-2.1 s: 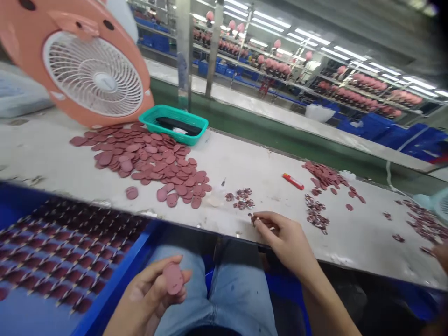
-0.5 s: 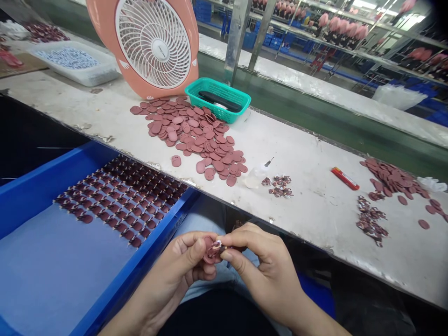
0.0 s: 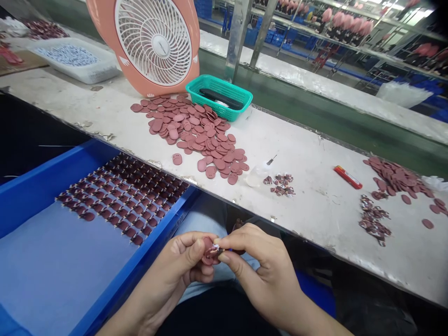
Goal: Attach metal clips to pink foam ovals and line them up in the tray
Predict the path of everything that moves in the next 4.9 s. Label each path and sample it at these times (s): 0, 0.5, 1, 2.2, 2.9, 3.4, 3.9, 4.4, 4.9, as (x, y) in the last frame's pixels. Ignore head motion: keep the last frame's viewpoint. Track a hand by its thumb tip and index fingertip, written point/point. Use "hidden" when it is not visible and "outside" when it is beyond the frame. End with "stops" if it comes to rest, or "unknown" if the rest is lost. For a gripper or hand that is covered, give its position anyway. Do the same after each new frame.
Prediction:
pink foam oval: (209, 249) (206, 250) (205, 249) (202, 247) (203, 274) (201, 274) (200, 267) (199, 249) (198, 253)
metal clip: (216, 250) (214, 255) (213, 255) (211, 250) hidden hidden (204, 295) (205, 257) (206, 261)
left hand: (211, 238)/(218, 243) (210, 240)/(216, 245) (210, 237)/(215, 247) (205, 234)/(216, 242) (194, 286)/(207, 264) (199, 280)/(208, 260) (199, 272)/(208, 255) (200, 237)/(213, 254) (202, 239)/(213, 253)
right hand: (221, 252)/(213, 251) (220, 256)/(213, 257) (220, 258)/(212, 254) (213, 257)/(207, 249) unknown

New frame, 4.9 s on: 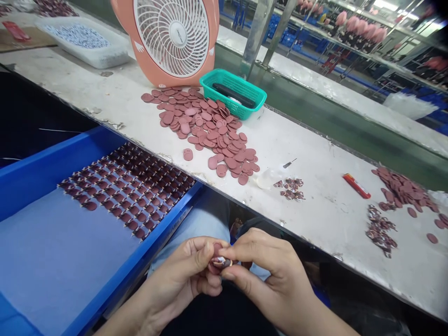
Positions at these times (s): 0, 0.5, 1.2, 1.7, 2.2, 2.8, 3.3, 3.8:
pink foam oval: (216, 255) (217, 253) (222, 211) (157, 203) (86, 217) (77, 214) (61, 210) (61, 210)
metal clip: (223, 263) (224, 253) (217, 224) (166, 210) hidden hidden hidden hidden
pink foam oval: (188, 154) (188, 154) (188, 154) (188, 154) (188, 154) (188, 154) (183, 164) hidden
clear glue bottle with needle tip: (270, 177) (270, 177) (270, 177) (270, 177) (270, 177) (270, 177) (273, 179) (238, 225)
left hand: (219, 241)/(226, 255) (219, 238)/(227, 251) (203, 230)/(205, 224) (159, 207)/(164, 213) (88, 217)/(84, 217) (94, 192)/(88, 191) (181, 176)/(192, 173) (221, 264)/(222, 250)
right hand: (225, 269)/(217, 260) (230, 263)/(222, 246) (226, 232)/(222, 220) (177, 238)/(170, 233) unknown

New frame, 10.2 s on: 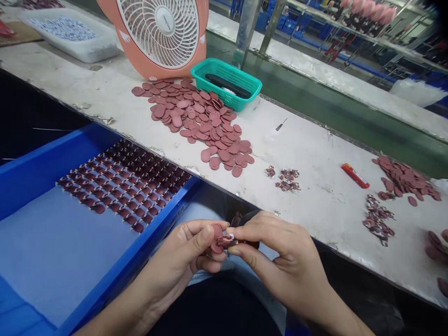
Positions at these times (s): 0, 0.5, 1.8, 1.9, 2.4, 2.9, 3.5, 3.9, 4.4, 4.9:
pink foam oval: (217, 238) (215, 240) (205, 250) (203, 244) (201, 243) (201, 240) (194, 202) (162, 200) (77, 214) (100, 219)
metal clip: (226, 239) (223, 247) (216, 272) (217, 258) (215, 252) (214, 248) (211, 217) (177, 218) (73, 222) hidden
left hand: (220, 224)/(229, 230) (220, 228)/(228, 234) (213, 248)/(222, 252) (212, 236)/(222, 247) (213, 229)/(216, 251) (213, 228)/(214, 249) (189, 214)/(197, 215) (187, 215)/(185, 219) (94, 213)/(93, 216) (103, 219)/(98, 216)
right hand: (232, 247)/(223, 239) (231, 251)/(221, 245) (224, 277)/(209, 255) (220, 278)/(219, 234) (220, 254)/(210, 246) (218, 252)/(210, 245) (217, 221)/(209, 212) (189, 219)/(183, 211) (199, 239)/(180, 239) (206, 228)/(199, 231)

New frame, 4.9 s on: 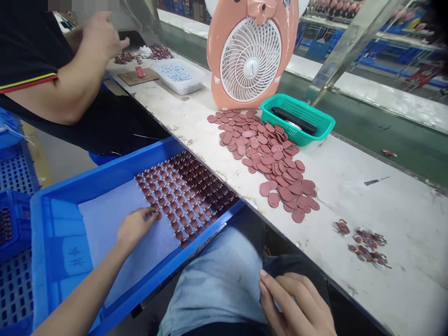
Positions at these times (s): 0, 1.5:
pink foam oval: (158, 216) (186, 225)
clear glue bottle with needle tip: (346, 188) (317, 282)
left hand: (158, 215)/(155, 210) (274, 288)/(280, 255)
right hand: (267, 276)/(262, 279) (298, 295)/(290, 262)

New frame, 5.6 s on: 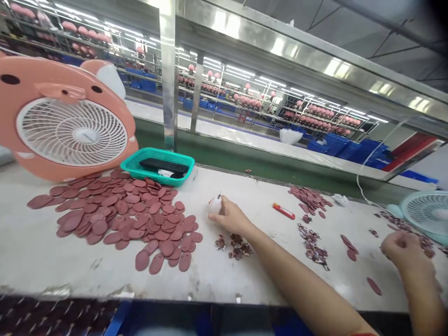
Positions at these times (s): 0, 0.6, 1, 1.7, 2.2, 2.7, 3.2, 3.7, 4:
metal clip: (249, 172) (257, 174) (255, 180) hidden hidden hidden hidden hidden outside
right hand: (213, 209)/(214, 202) (253, 168)/(254, 166) (254, 184)/(250, 179) outside outside outside unknown

